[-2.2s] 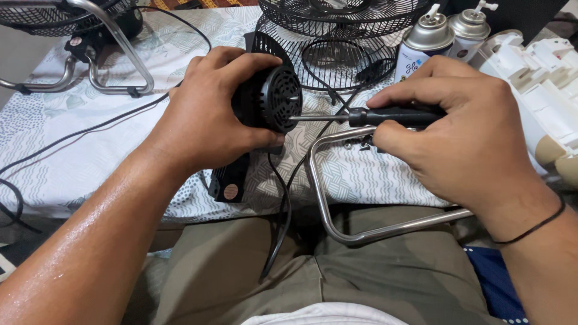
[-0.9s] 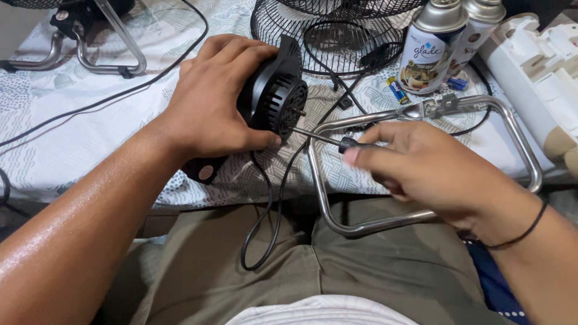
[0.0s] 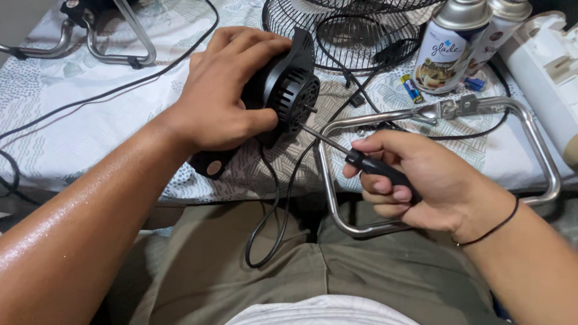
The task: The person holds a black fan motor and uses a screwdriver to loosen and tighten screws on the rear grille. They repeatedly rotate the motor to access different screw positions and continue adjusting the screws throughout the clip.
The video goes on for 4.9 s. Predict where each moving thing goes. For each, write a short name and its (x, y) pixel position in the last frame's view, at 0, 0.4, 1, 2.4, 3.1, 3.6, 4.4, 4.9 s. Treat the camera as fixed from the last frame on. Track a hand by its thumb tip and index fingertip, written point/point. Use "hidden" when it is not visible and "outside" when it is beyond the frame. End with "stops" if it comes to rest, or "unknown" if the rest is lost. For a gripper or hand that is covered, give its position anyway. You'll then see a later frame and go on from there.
black fan motor: (275, 92) (275, 90) (276, 92) (275, 93) (261, 88) (252, 83) (251, 86) (248, 88)
black-handled screwdriver: (358, 160) (354, 161) (356, 161) (363, 150) (354, 140) (348, 132) (351, 130) (345, 137)
left hand: (268, 119)/(285, 42) (267, 118)/(284, 42) (278, 136)/(286, 44) (270, 138)/(277, 39) (257, 137)/(260, 40) (251, 130)/(246, 31) (255, 133)/(240, 30) (253, 137)/(238, 36)
right hand: (358, 144)/(351, 167) (351, 154)/(354, 167) (347, 149)/(353, 175) (358, 165)/(366, 147) (353, 157)/(362, 141) (348, 152)/(354, 131) (348, 140)/(357, 127) (347, 136)/(347, 142)

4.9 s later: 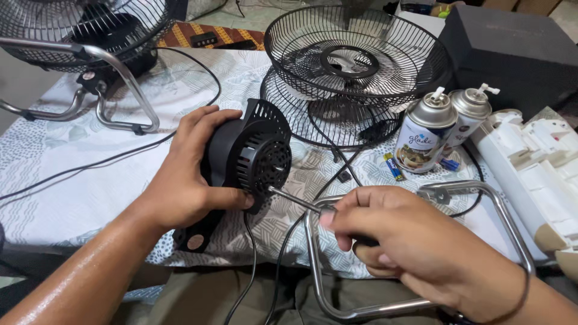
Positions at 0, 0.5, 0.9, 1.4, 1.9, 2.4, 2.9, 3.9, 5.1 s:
black fan motor: (241, 161) (245, 162) (239, 157) (237, 155) (234, 152) (235, 151) (229, 152) (212, 141) (243, 158)
black-handled screwdriver: (327, 211) (330, 219) (321, 218) (319, 207) (324, 191) (321, 204) (314, 210) (315, 175) (328, 193)
left hand: (244, 205)/(236, 117) (247, 206)/(236, 119) (243, 202)/(229, 115) (237, 192)/(227, 113) (234, 191)/(225, 112) (239, 189)/(223, 112) (231, 189)/(222, 112) (191, 154)/(214, 118) (240, 186)/(249, 119)
right hand: (328, 211)/(329, 214) (331, 219)/(325, 233) (318, 216)/(322, 228) (319, 214)/(332, 216) (322, 208)/(328, 199) (326, 215)/(332, 217) (312, 209)/(317, 212) (309, 189)/(311, 169) (335, 212)/(324, 187)

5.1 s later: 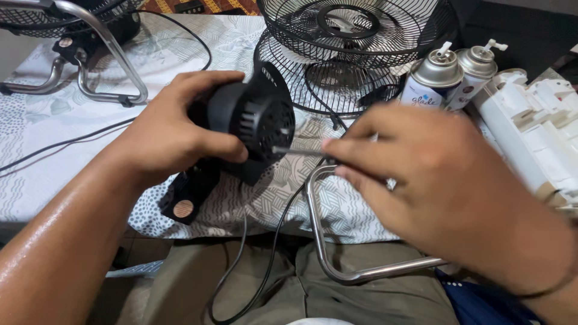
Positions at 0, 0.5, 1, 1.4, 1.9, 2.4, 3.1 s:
black fan motor: (239, 125) (257, 130) stops
black-handled screwdriver: (332, 155) (333, 202) (328, 207) (328, 198) (331, 203) stops
left hand: (237, 154)/(244, 82) (251, 171)/(266, 87) (260, 184)/(262, 89) (260, 186)/(260, 91) (264, 185)/(260, 92) stops
right hand: (340, 176)/(329, 149) (341, 201)/(338, 218) (329, 200)/(318, 218) (321, 211)/(330, 219) (325, 215)/(323, 217) (337, 196)/(323, 211) (326, 206)/(324, 210)

